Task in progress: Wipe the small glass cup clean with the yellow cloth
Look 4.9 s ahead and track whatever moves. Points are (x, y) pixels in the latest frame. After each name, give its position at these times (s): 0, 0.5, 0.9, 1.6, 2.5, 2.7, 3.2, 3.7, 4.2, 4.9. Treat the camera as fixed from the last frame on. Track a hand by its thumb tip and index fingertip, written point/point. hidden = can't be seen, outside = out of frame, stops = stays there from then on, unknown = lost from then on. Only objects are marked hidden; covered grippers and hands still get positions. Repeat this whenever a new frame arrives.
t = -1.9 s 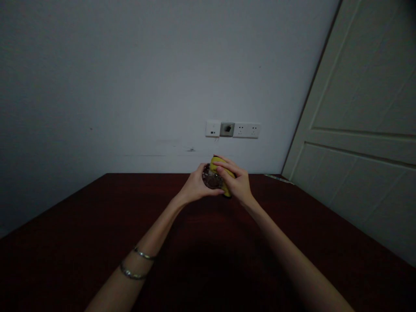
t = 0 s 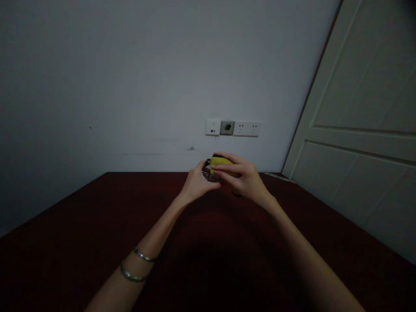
yellow cloth: (222, 164) (232, 169) (230, 168) (234, 169) (228, 173) (225, 172) (229, 172) (224, 173) (228, 174) (224, 168)
left hand: (222, 183)/(215, 165) (223, 179)/(214, 163) (225, 181)/(217, 164) (225, 182)/(216, 166) (225, 179)/(224, 175) (223, 176)/(223, 175) (222, 201)/(224, 172) (224, 195)/(218, 168) (228, 194)/(219, 161) (228, 192)/(219, 165)
right hand: (218, 172)/(210, 168) (226, 164)/(222, 159) (224, 166)/(218, 161) (226, 167)/(222, 162) (228, 177)/(217, 160) (217, 191)/(213, 156) (216, 183)/(219, 152) (220, 169)/(214, 154) (222, 162)/(215, 158) (214, 171)/(209, 165)

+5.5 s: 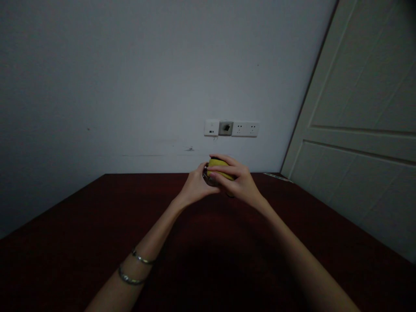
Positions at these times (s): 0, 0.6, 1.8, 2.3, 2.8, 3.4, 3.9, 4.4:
yellow cloth: (221, 168) (228, 172) (222, 169) (220, 167) (223, 170) (230, 174) (226, 172) (229, 168)
left hand: (223, 188)/(216, 168) (228, 187)/(218, 163) (221, 181)/(214, 163) (221, 184)/(216, 167) (220, 181)/(213, 164) (225, 180)/(221, 173) (224, 177)/(225, 175) (228, 193)/(218, 161)
right hand: (213, 175)/(206, 169) (221, 163)/(216, 157) (216, 177)/(211, 172) (214, 176)/(207, 171) (219, 179)/(211, 174) (226, 177)/(218, 158) (213, 191)/(217, 157) (215, 175)/(220, 152)

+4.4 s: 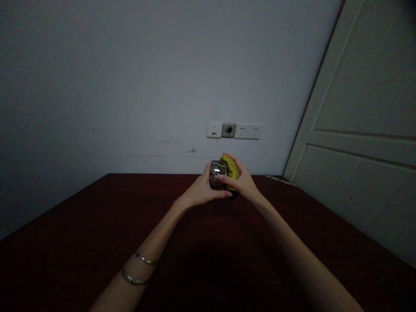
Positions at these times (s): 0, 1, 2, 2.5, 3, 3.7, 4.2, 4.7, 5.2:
left hand: (231, 196)/(220, 164) (229, 190)/(215, 166) (230, 196)/(219, 165) (231, 194)/(220, 166) (227, 186)/(218, 168) (228, 186)/(216, 167) (225, 183)/(216, 167) (224, 177)/(222, 170) (226, 201)/(223, 166)
right hand: (218, 177)/(223, 155) (227, 162)/(221, 159) (221, 167)/(216, 162) (221, 170)/(215, 166) (218, 178)/(211, 175) (221, 173)/(217, 167) (226, 172)/(220, 158) (213, 190)/(217, 156) (216, 185)/(223, 153)

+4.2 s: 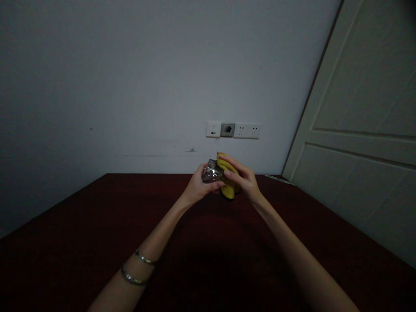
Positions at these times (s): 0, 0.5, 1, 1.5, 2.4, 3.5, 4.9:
yellow cloth: (228, 176) (225, 174) (230, 171) (232, 173) (223, 167) (222, 167) (230, 172)
left hand: (224, 183)/(215, 167) (223, 176)/(221, 169) (225, 200)/(222, 166) (225, 199)/(220, 159) (225, 193)/(215, 161) (226, 194)/(215, 164) (229, 192)/(216, 167)
right hand: (225, 172)/(219, 158) (212, 190)/(215, 156) (215, 185)/(222, 153) (218, 182)/(224, 151) (222, 175)/(211, 168) (216, 174)/(209, 167) (223, 165)/(216, 157)

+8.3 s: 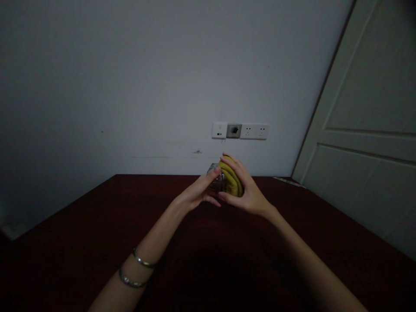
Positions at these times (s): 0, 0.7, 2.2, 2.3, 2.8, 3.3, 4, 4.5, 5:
small glass cup: (217, 179) (220, 175) (220, 179) (222, 181) (217, 181) (224, 184) (222, 182) (220, 181) (219, 180)
left hand: (220, 169)/(229, 176) (209, 178)/(229, 177) (231, 197)/(223, 170) (235, 201)/(226, 170) (235, 196)/(227, 172) (240, 203)/(233, 172) (236, 197)/(232, 179) (236, 197)/(227, 172) (232, 191)/(226, 175)
right hand: (221, 195)/(221, 160) (218, 183)/(228, 154) (229, 168)/(221, 161) (233, 164)/(223, 160) (226, 179)/(216, 175) (226, 178)/(219, 173) (216, 187)/(210, 184) (223, 174)/(219, 171) (228, 164)/(223, 161)

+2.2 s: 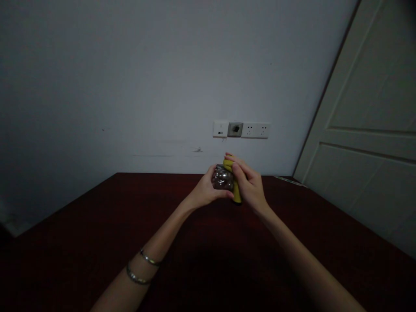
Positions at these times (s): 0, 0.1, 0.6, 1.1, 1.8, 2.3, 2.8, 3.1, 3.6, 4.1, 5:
yellow cloth: (233, 178) (237, 179) (231, 172) (239, 172) (227, 176) (236, 174) (234, 182) (231, 181) (223, 180) (208, 179) (225, 185)
left hand: (234, 195)/(225, 168) (238, 200)/(228, 169) (238, 194)/(230, 171) (243, 202)/(235, 171) (238, 196)/(234, 177) (239, 195)/(229, 170) (234, 189)/(228, 174) (228, 179)/(229, 174) (211, 165)/(227, 176) (203, 167)/(218, 179) (209, 164)/(221, 180)
right hand: (232, 166)/(224, 159) (235, 162)/(226, 159) (228, 177)/(218, 174) (229, 177)/(222, 171) (218, 186)/(212, 182) (226, 172)/(221, 169) (230, 162)/(225, 159) (229, 166)/(223, 158) (224, 175)/(222, 159) (214, 188)/(202, 173) (238, 198)/(221, 189)

